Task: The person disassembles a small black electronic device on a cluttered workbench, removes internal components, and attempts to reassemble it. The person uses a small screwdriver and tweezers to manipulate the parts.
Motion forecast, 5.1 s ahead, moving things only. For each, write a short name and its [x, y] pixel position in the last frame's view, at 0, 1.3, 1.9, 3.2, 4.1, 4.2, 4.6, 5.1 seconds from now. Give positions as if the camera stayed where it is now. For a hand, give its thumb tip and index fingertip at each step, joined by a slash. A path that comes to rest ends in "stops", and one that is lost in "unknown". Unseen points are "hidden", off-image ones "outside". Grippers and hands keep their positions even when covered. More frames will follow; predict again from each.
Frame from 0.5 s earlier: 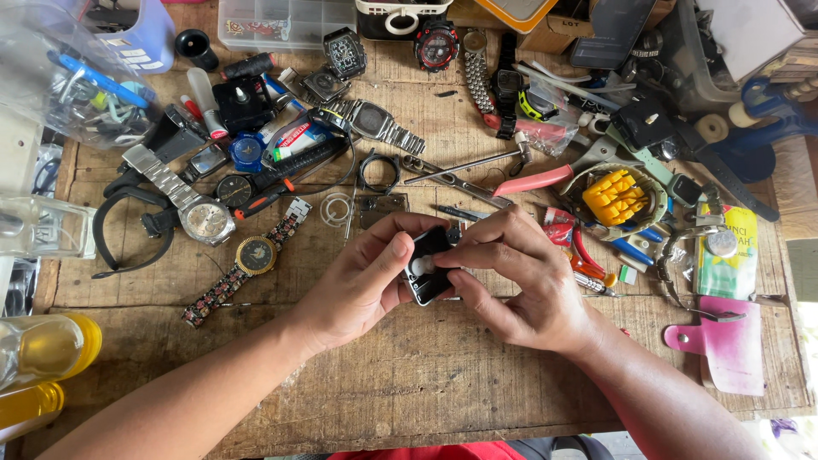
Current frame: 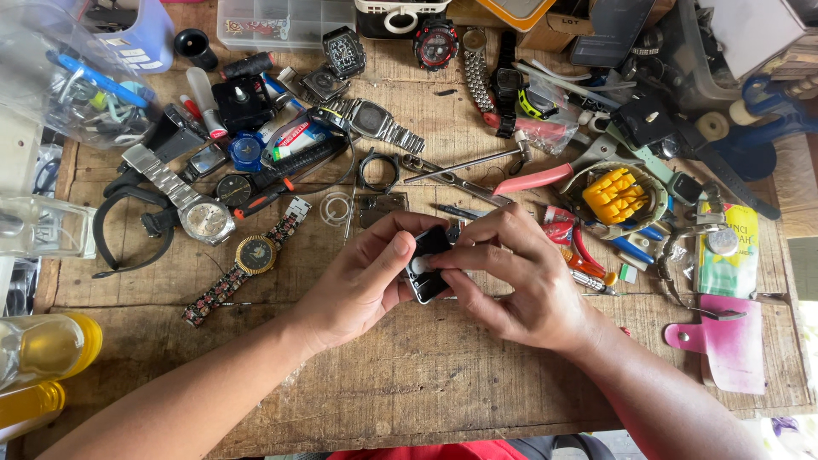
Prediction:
square black clock movement case: [429, 266] [424, 270] [430, 275] [377, 227] [397, 240] [406, 248] [412, 255] [419, 256]
small black coil and circuit component: [455, 230] [455, 230] [455, 230] [455, 230] [469, 222] [471, 224] [475, 225] [465, 223]
left hand: [410, 240]/[438, 229] [396, 261]/[424, 240] [400, 269]/[428, 244] [331, 188]/[405, 192] [352, 197]/[433, 211] [363, 203]/[444, 217] [373, 207]/[447, 228] [387, 213]/[457, 227]
right hand: [452, 275]/[436, 259] [447, 285]/[437, 268] [463, 295]/[435, 264] [471, 247]/[460, 218] [483, 239]/[471, 211] [491, 234]/[470, 216] [498, 230]/[474, 217] [472, 238]/[465, 207]

